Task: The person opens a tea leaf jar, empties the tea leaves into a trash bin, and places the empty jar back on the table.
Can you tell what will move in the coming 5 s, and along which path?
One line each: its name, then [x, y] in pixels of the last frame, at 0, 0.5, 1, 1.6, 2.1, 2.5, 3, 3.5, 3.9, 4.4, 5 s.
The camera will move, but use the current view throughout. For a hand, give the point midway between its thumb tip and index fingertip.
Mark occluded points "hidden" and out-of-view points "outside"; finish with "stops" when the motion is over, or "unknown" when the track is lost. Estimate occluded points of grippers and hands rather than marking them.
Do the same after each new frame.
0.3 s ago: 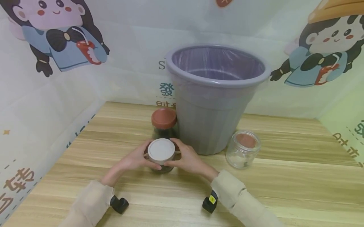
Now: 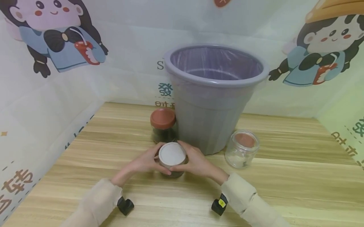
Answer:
short clear tea jar: [172, 167] [186, 171] [191, 169] [193, 170] stops
white jar lid: [172, 154] [186, 159] [193, 159] [194, 159] stops
left hand: [168, 155] [183, 159] [189, 161] stops
right hand: [170, 151] [181, 155] [186, 155] [187, 155] [186, 155] [188, 155] stops

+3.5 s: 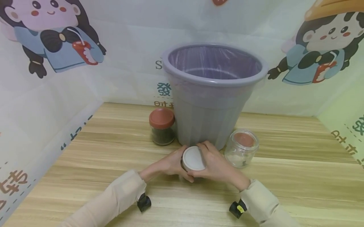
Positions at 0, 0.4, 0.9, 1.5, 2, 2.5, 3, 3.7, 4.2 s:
white jar lid: [195, 159] [194, 159] [194, 159] [195, 158] [196, 159] [196, 160] [195, 159] [205, 153] [227, 174]
right hand: [188, 156] [188, 156] [187, 157] [188, 155] [189, 156] [191, 156] [187, 158] [197, 151] [217, 170]

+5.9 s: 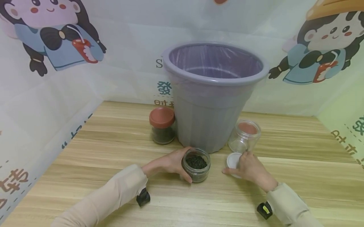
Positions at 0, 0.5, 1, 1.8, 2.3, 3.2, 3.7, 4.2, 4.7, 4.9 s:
short clear tea jar: [196, 166] [192, 164] [175, 151] [136, 80] [145, 46] [183, 29] [194, 36] [201, 40] [202, 37] [203, 36]
left hand: [190, 163] [187, 161] [172, 149] [138, 82] [144, 54] [176, 37] [185, 43] [191, 39] [198, 30] [200, 30]
right hand: [224, 166] [224, 162] [244, 134] [257, 68] [249, 61] [245, 69] stops

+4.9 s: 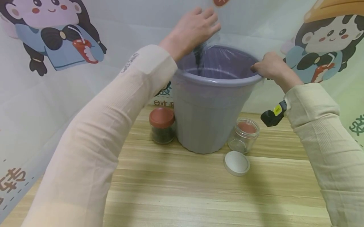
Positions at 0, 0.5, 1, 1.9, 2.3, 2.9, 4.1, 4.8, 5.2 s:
short clear tea jar: [204, 38] [205, 38] [206, 43] [201, 37] [195, 33] [184, 28] [139, 39] [148, 102] [164, 127]
left hand: [201, 32] [204, 36] [206, 47] [199, 43] [197, 28] [177, 31] [140, 46] [147, 102] [161, 126]

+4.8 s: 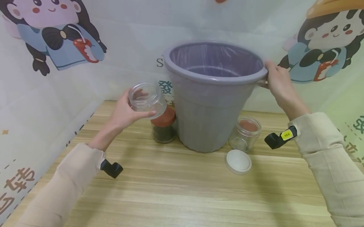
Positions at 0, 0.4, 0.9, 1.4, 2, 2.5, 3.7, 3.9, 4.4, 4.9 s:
short clear tea jar: [148, 101] [164, 126] [185, 148] [203, 159] [214, 163] [225, 162] [236, 155] stops
left hand: [147, 101] [162, 125] [181, 144] [197, 156] [207, 159] [216, 160] [226, 157] [225, 157] [209, 154] [175, 142]
right hand: [251, 69] [251, 68] [251, 70] [250, 70] [250, 71] [249, 72] [251, 72] [251, 72] [250, 88] [218, 133]

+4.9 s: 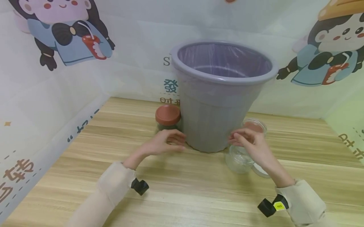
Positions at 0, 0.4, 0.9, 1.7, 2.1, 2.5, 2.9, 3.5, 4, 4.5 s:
tea jar with red lid: [168, 121] [168, 121] [168, 123] [168, 126] [168, 132] [172, 141] [179, 147] [191, 154] [199, 157] [202, 157]
left hand: [180, 141] [159, 132] [162, 124] [166, 123] [166, 128] [169, 136] [176, 144] [187, 150] [195, 153] [199, 155]
right hand: [224, 133] [199, 143] [179, 139] [173, 131] [173, 132] [177, 136] [182, 141] [192, 147] [197, 146] [196, 145]

